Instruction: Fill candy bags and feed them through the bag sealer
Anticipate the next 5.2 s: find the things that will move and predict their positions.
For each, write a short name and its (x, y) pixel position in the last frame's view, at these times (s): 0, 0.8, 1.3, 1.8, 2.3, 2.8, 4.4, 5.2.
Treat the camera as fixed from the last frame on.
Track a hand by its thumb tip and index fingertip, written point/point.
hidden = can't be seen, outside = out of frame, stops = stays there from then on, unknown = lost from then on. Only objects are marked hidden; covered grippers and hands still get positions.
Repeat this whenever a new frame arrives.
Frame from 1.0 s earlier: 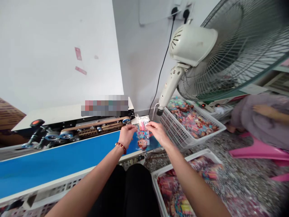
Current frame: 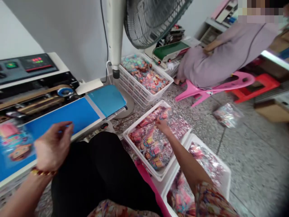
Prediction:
small bunch of candy bags: hidden (147, 143) (142, 137) (106, 106) (98, 99) (99, 98) (101, 99) (74, 118)
left hand: (70, 128)/(70, 122) (100, 131)/(103, 128) (127, 135)/(128, 126) (105, 102)/(104, 98) (91, 96)/(89, 99) (81, 96)/(83, 99) unknown
right hand: (156, 123)/(155, 124) (150, 142)/(152, 138) (147, 135)/(146, 129) (110, 100)/(104, 91) (91, 94)/(92, 91) (92, 93)/(92, 90) (92, 95)/(94, 91) (63, 115)/(60, 109)

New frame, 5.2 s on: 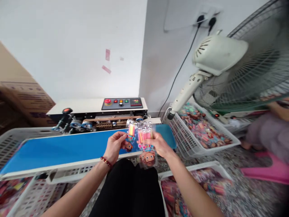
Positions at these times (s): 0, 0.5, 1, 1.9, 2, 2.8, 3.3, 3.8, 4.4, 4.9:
small bunch of candy bags: (147, 145) (158, 140) (166, 142) (166, 143) (166, 142) (161, 133) (156, 134) stops
yellow candy bag with cartoon girl: (130, 136) (147, 135) (153, 140) (155, 143) (154, 140) (142, 131) (109, 136) (109, 136) hidden hidden
pink candy bag with cartoon girl: hidden hidden hidden hidden hidden hidden hidden hidden (133, 134) (99, 139)
left hand: (128, 134)/(125, 136) (145, 130)/(145, 132) (154, 124)/(154, 125) (156, 128)/(154, 128) (155, 131)/(153, 132) (136, 129)/(137, 132) (150, 129)/(149, 132) (152, 128)/(150, 131) (131, 128)/(129, 130) (145, 126)/(145, 130)
right hand: (144, 140)/(141, 134) (155, 137)/(153, 132) (164, 138)/(161, 133) (164, 138)/(163, 133) (163, 135)/(162, 132) (158, 128)/(158, 126) (151, 129)/(151, 126) stops

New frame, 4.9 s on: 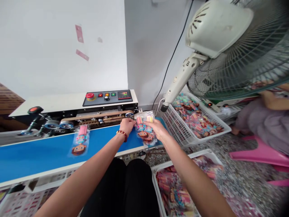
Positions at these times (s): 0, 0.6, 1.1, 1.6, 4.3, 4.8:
small bunch of candy bags: (149, 129) (144, 130) (150, 129) (140, 129) hidden hidden
pink candy bag with cartoon girl: (141, 127) (98, 137) (98, 137) (98, 137) hidden hidden
yellow candy bag with cartoon girl: hidden hidden (128, 131) (87, 140) hidden hidden
left hand: (135, 122)/(136, 125) (133, 124)/(132, 128) (121, 124)/(120, 128) (137, 122)/(137, 125) unknown
right hand: (143, 123)/(144, 121) (139, 126)/(139, 123) (146, 124)/(147, 123) (138, 125)/(139, 124) (188, 198)/(196, 193) (188, 195)/(197, 193)

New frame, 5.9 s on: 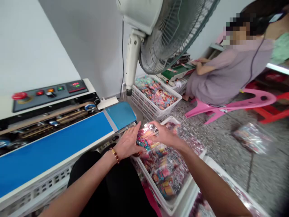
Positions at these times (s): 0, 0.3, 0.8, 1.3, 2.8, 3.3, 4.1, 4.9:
large bunch of candy bags: (146, 137) (131, 123) (117, 114) (119, 113) (119, 115) stops
left hand: (144, 149)/(141, 124) (132, 128)/(126, 114) (120, 114)/(113, 107) (111, 110)/(104, 104) (113, 106)/(112, 107) (108, 107)/(107, 110) (109, 100)/(107, 102) (113, 99)/(113, 100)
right hand: (151, 137)/(148, 125) (129, 119)/(125, 107) (124, 103)/(118, 100) (114, 111)/(115, 107) (114, 117)/(117, 108) stops

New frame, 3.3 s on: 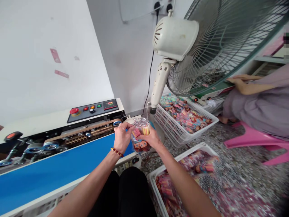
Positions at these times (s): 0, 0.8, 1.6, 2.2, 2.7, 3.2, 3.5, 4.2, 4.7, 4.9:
pink candy bag with cartoon girl: hidden hidden hidden hidden hidden (132, 134) (126, 135) (75, 155) stops
left hand: (134, 127)/(133, 130) (135, 120)/(134, 122) (140, 120)/(140, 120) (131, 118)/(130, 118) (134, 128)/(135, 131) (129, 129)/(129, 132) (121, 132)/(121, 135) (132, 128)/(133, 132) (126, 129)/(128, 129) (126, 127)/(128, 128)
right hand: (139, 136)/(141, 127) (138, 136)/(141, 128) (139, 136)/(141, 128) (139, 134)/(141, 127) (139, 126)/(139, 123) (140, 127)/(139, 123) (139, 126)/(140, 123) (137, 126)/(138, 123) (139, 128)/(140, 124) (142, 125)/(143, 123)

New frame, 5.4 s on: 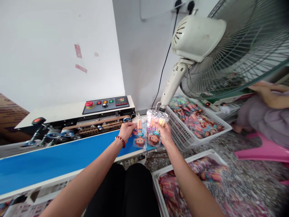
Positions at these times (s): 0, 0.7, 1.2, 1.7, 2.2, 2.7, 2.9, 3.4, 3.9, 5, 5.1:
large bunch of candy bags: (155, 128) (151, 129) stops
orange candy bag with cartoon girl: (140, 133) (106, 139) (106, 139) (106, 139) hidden hidden hidden hidden hidden hidden hidden
pink and yellow candy bag with cartoon girl: hidden hidden hidden hidden hidden (138, 132) (128, 132) (90, 144) (90, 144) hidden hidden
pink and yellow candy bag with cartoon girl: hidden hidden hidden hidden hidden hidden hidden hidden (133, 133) (38, 158) (38, 158)
pink candy bag with cartoon girl: hidden hidden hidden hidden hidden hidden hidden hidden hidden (128, 133) (121, 136)
left hand: (137, 125)/(137, 128) (127, 131)/(126, 132) (143, 126)/(141, 128) stops
right hand: (154, 123)/(155, 122) (149, 124)/(149, 123) stops

